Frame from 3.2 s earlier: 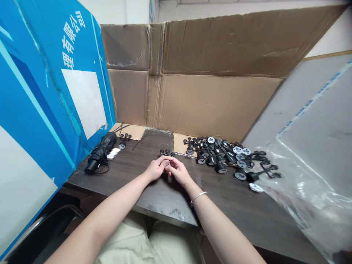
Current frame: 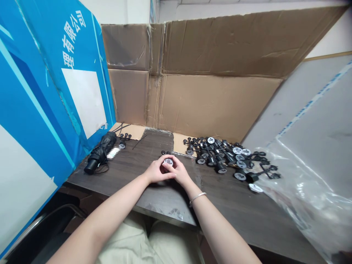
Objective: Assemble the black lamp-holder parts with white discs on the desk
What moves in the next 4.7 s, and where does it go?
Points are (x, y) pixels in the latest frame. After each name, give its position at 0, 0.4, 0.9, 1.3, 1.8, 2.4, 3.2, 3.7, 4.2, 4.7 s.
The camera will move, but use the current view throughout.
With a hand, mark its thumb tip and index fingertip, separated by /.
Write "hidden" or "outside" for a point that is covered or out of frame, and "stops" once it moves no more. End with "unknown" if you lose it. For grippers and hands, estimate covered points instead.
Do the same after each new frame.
left hand: (175, 176)/(173, 157) (174, 175)/(173, 158) (174, 174)/(173, 159) (174, 174)/(173, 159) (174, 175)/(173, 158) (172, 172)/(175, 159) (173, 173)/(174, 164) (172, 174)/(172, 166) (172, 175)/(175, 160) (170, 172)/(173, 158)
right hand: (164, 164)/(164, 160) (166, 165)/(165, 159) (164, 164)/(164, 161) (165, 165)/(164, 161) (165, 164)/(164, 159) (167, 163)/(167, 163) (165, 166)/(164, 165) (164, 167)/(164, 167) (164, 167)/(165, 162) (164, 163)/(164, 161)

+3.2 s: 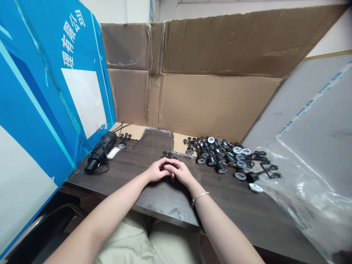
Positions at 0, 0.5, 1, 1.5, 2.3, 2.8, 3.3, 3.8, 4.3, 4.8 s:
left hand: (173, 172)/(174, 164) (172, 174)/(172, 165) (172, 175)/(175, 160) (170, 172)/(173, 158) (170, 172)/(173, 159) (170, 170)/(171, 156) (168, 167)/(169, 156) (168, 168)/(172, 157) (167, 168)/(172, 157) (169, 165)/(170, 155)
right hand: (166, 166)/(164, 165) (164, 167)/(164, 167) (165, 167)/(165, 162) (164, 163)/(164, 160) (164, 163)/(164, 161) (166, 161)/(165, 157) (168, 158)/(166, 156) (167, 161)/(165, 158) (167, 161)/(165, 160) (164, 165)/(166, 153)

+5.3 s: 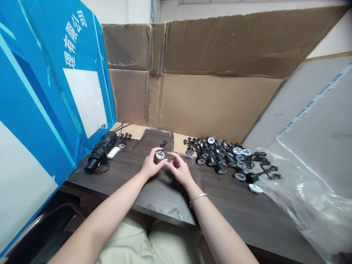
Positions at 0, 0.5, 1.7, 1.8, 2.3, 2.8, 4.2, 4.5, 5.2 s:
black lamp holder with white disc: (160, 155) (121, 144) (116, 145) stops
black lamp holder: (254, 177) (254, 177) (254, 177) (254, 177) (254, 177) hidden (255, 174) (280, 157) (170, 152)
white disc: (256, 188) (256, 188) (256, 188) (256, 188) (256, 188) hidden hidden (297, 163) (176, 159)
left hand: (165, 161)/(161, 150) (126, 144)/(121, 138) (133, 147)/(133, 148) (136, 149)/(136, 154) (136, 151)/(136, 155) (137, 151)/(136, 156) (137, 151)/(136, 156) (137, 151)/(136, 156) (170, 164)/(168, 146)
right hand: (166, 163)/(167, 155) (164, 165)/(164, 160) (163, 167)/(162, 167) (166, 166)/(165, 166) (214, 161)/(214, 157) (240, 170)/(243, 166) (252, 173)/(255, 170) (286, 154)/(283, 154) (175, 150)/(174, 151)

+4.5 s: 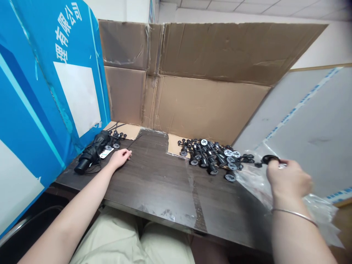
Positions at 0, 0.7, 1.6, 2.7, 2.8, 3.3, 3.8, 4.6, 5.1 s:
black lamp holder: (267, 160) (165, 153) (156, 157) (157, 157) (156, 157) (157, 157) (156, 157) (161, 160) (162, 162)
white disc: (282, 166) (170, 160) (170, 167) (159, 162) (159, 161) (159, 160) (161, 160) (161, 163) (162, 164)
left hand: (131, 152)/(130, 157) (164, 166)/(163, 147) (159, 162)/(160, 152) (156, 164)/(162, 152) (156, 164)/(162, 152) (157, 164)/(162, 153) (156, 164)/(162, 154) (159, 161)/(163, 160) (160, 161)/(164, 161)
right hand: (272, 158)/(270, 157) (169, 151)/(168, 152) (170, 156)/(169, 159) (158, 163)/(159, 157) (158, 163)/(159, 157) (159, 163)/(160, 157) (160, 162)/(161, 156) (157, 165)/(159, 155) (157, 165)/(160, 160)

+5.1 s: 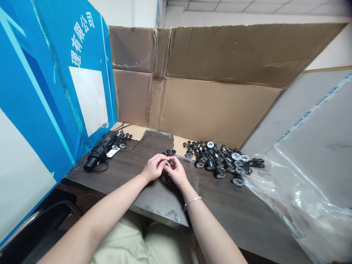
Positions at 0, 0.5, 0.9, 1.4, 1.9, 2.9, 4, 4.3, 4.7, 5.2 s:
left hand: (165, 161)/(169, 161) (166, 161)/(169, 163) (164, 158)/(167, 159) (163, 158)/(166, 158) (167, 164)/(169, 155) (168, 163)/(166, 164) (162, 158)/(165, 163) (164, 160)/(163, 166) (165, 162)/(161, 168) (162, 158)/(162, 164)
right hand: (163, 165)/(166, 161) (163, 165)/(166, 161) (163, 164)/(164, 156) (164, 162)/(163, 155) (169, 160)/(166, 156) (169, 161)/(167, 158) (163, 164)/(165, 155) (163, 166)/(162, 159) (163, 167)/(163, 161) (163, 163)/(163, 156)

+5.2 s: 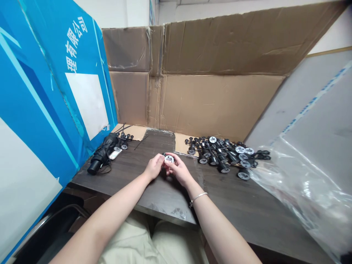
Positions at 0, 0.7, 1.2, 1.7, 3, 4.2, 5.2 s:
left hand: (164, 156)/(164, 163) (162, 157)/(165, 161) (162, 156)/(166, 162) (163, 155)/(168, 161) (162, 158)/(166, 162) (162, 158)/(165, 164) (165, 159)/(171, 156)

